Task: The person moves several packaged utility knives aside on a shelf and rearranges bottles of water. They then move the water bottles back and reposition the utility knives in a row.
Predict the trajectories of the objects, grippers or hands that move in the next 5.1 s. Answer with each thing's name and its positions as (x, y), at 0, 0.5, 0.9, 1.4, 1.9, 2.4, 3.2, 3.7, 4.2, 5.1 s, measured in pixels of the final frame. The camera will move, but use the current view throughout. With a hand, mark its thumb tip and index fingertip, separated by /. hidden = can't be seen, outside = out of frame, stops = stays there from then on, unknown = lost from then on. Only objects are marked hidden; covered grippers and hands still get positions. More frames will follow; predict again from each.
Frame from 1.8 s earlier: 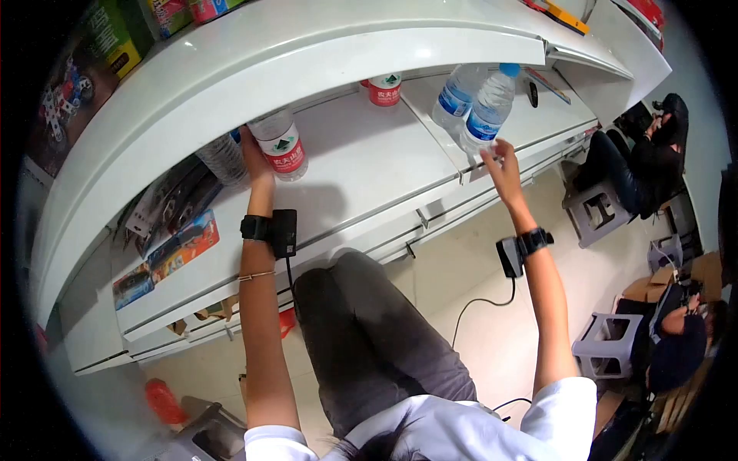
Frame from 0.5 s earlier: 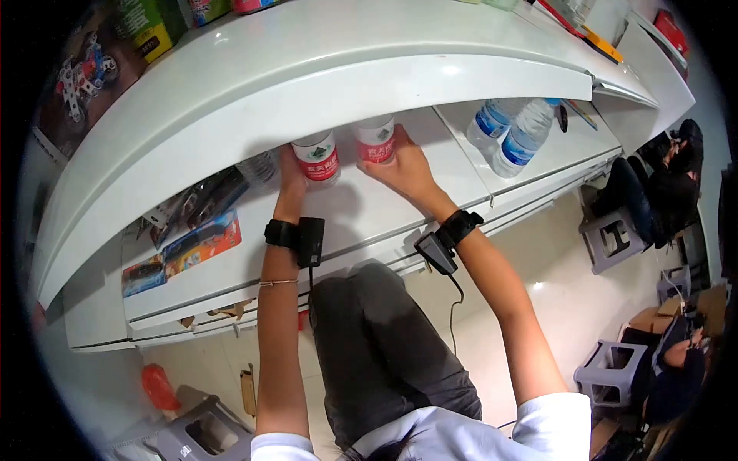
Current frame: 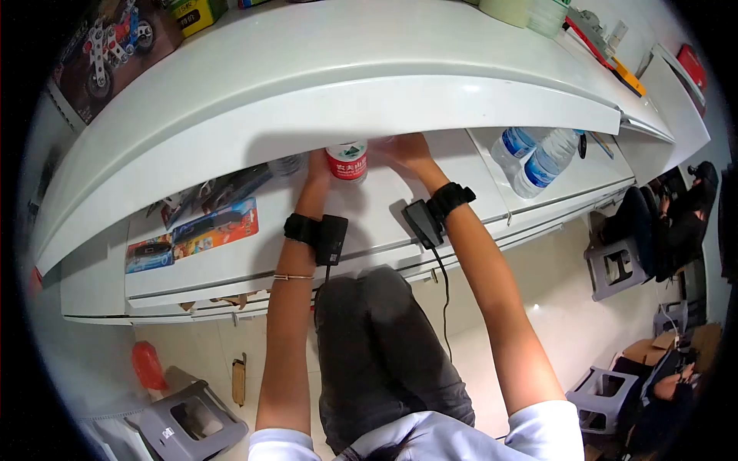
red-label water bottle: (382, 142) hidden hidden hidden hidden hidden (376, 119) (376, 119) hidden hidden
clear unlabeled bottle with red cap: (285, 166) (285, 166) (285, 166) (285, 166) (285, 166) (269, 174) (330, 199) (452, 168) (423, 155) (381, 139)
left hand: (318, 124)/(331, 122) (310, 135)/(324, 131) (308, 137)/(322, 132) (311, 122)/(330, 122) (307, 139)/(328, 138) (311, 144)/(331, 142) (314, 136)/(334, 134) (311, 120)/(332, 116) (313, 123)/(327, 120) (306, 131)/(321, 128)
right hand: (366, 148)/(378, 123) (363, 126)/(372, 113) (363, 119)/(370, 109) (387, 126)/(396, 108) (249, 141)/(255, 120) (245, 146)/(249, 125) (350, 180)/(372, 151) (470, 128)/(499, 107) (372, 106)/(383, 87) (383, 104)/(388, 90)

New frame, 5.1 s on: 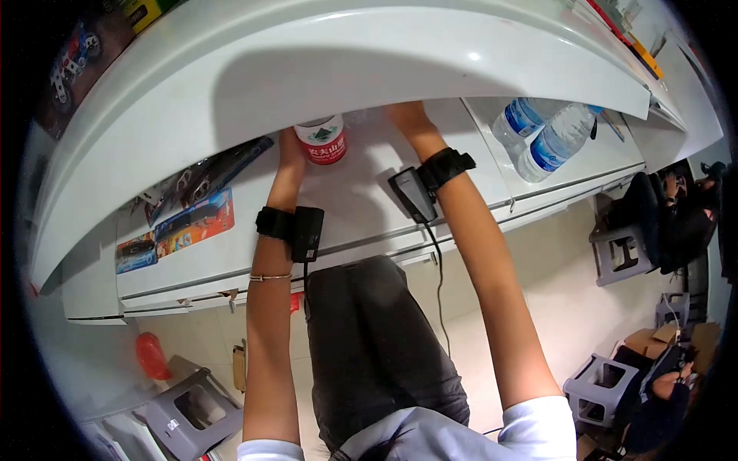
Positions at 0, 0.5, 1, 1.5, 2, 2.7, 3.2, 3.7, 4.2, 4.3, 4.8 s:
red-label water bottle: hidden hidden (419, 105) (368, 126) (367, 130) (368, 127) (363, 134) stops
right hand: (362, 77)/(369, 60) (419, 84)/(430, 72) (392, 120)/(419, 93) (369, 137)/(383, 110) (388, 87)/(367, 89) (397, 88)/(385, 82) (474, 132)/(515, 133) (492, 115)/(527, 124) (445, 93)/(453, 81) (415, 94)/(425, 80) (382, 92)/(390, 77)

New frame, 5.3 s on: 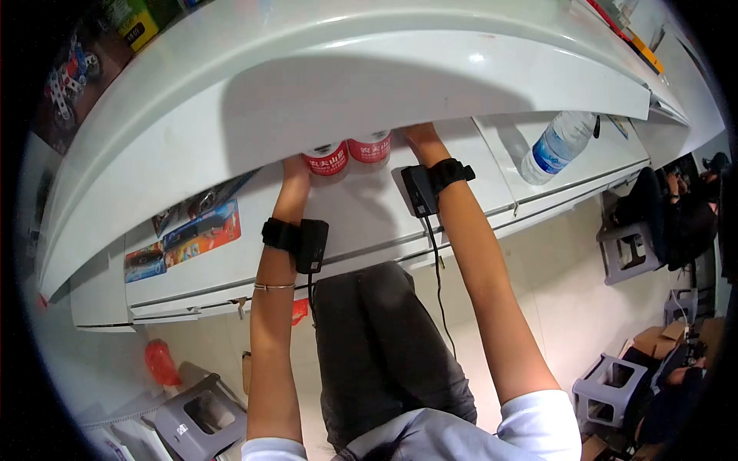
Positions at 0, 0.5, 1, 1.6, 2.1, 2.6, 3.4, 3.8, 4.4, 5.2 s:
blue-label water bottle: (558, 145) (558, 145) (569, 133) (490, 119) (414, 108) (412, 106) (403, 102) (407, 104) (405, 95) (405, 95)
blue-label water bottle: hidden hidden hidden hidden hidden hidden (263, 128) (264, 134) (241, 169) (430, 149)
right hand: (383, 106)/(395, 83) (420, 120)/(421, 106) (561, 124)/(602, 127) (474, 110)/(486, 105) (388, 101)/(424, 74) (387, 124)/(412, 92) (381, 123)/(410, 85) (394, 119)/(424, 83) (405, 136)/(417, 110) (425, 205)/(434, 150)

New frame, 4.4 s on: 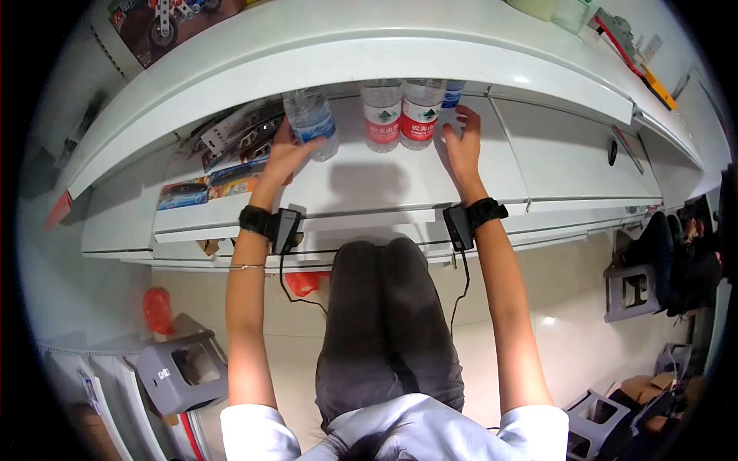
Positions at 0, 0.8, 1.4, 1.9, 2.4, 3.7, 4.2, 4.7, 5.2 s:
blue-label water bottle: (311, 122) (463, 133) (456, 112) (451, 114) (452, 116) (453, 126) (455, 126) (458, 124) (465, 122)
left hand: (323, 140)/(304, 111) (450, 184)/(448, 140) (334, 108)/(334, 98) (348, 94)/(362, 91) (350, 95)/(363, 92) (353, 94)/(365, 93) (354, 94)/(369, 93) (357, 95)/(372, 94) (365, 93)/(382, 92)
right hand: (447, 127)/(459, 108) (457, 172)/(469, 135) (460, 120)/(470, 103) (479, 90)/(459, 90) (475, 86)/(453, 84) (472, 90)/(453, 88) (471, 92)/(452, 90) (474, 95)/(458, 91) (478, 94)/(462, 91)

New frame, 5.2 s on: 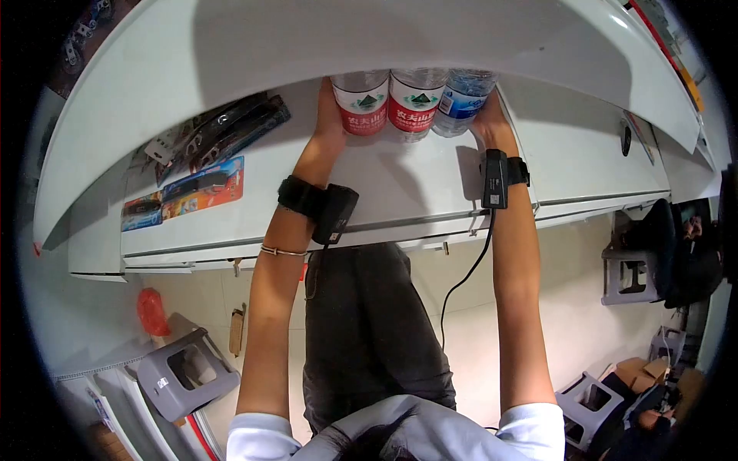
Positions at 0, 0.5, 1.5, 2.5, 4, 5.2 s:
red-label water bottle: (362, 104) (369, 104) (365, 102) (369, 105) (335, 114) (289, 118)
red-label water bottle: (414, 103) (421, 104) (420, 103) (420, 106) (332, 113) (332, 113)
blue-label water bottle: (464, 101) (468, 102) (470, 101) (473, 102) (448, 99) (448, 99)
left hand: (326, 71)/(352, 66) (331, 72)/(355, 67) (327, 61)/(354, 61) (333, 65)/(356, 67) (370, 83)/(371, 69) (239, 121)/(231, 105)
right hand: (481, 66)/(459, 62) (489, 71)/(469, 66) (487, 72)/(466, 68) (522, 64)/(526, 51) (374, 132)/(348, 98) (273, 110)/(274, 90)

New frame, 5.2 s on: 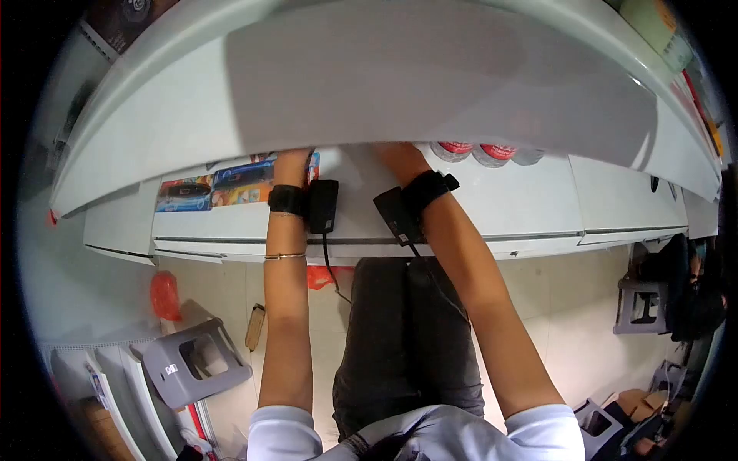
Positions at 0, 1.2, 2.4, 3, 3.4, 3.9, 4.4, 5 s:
packaged utility knife: hidden (377, 139) (369, 122) (377, 128) stops
packaged utility knife: hidden (342, 120) (342, 114) (339, 150) (331, 160) (367, 132) (366, 128) (366, 153)
left hand: (319, 117)/(310, 99) (351, 120)/(341, 104) (347, 111)/(341, 97) (344, 97)/(334, 103) (304, 89)/(300, 110) (334, 94)/(333, 103) (326, 110)/(322, 93) (312, 104)/(307, 95)
right hand: (353, 111)/(355, 92) (396, 188)/(389, 177) (385, 140)/(375, 105) (361, 152)/(362, 122) (344, 168)/(345, 143) (372, 148)/(392, 101) (368, 133)/(383, 108) (355, 113)/(359, 96)

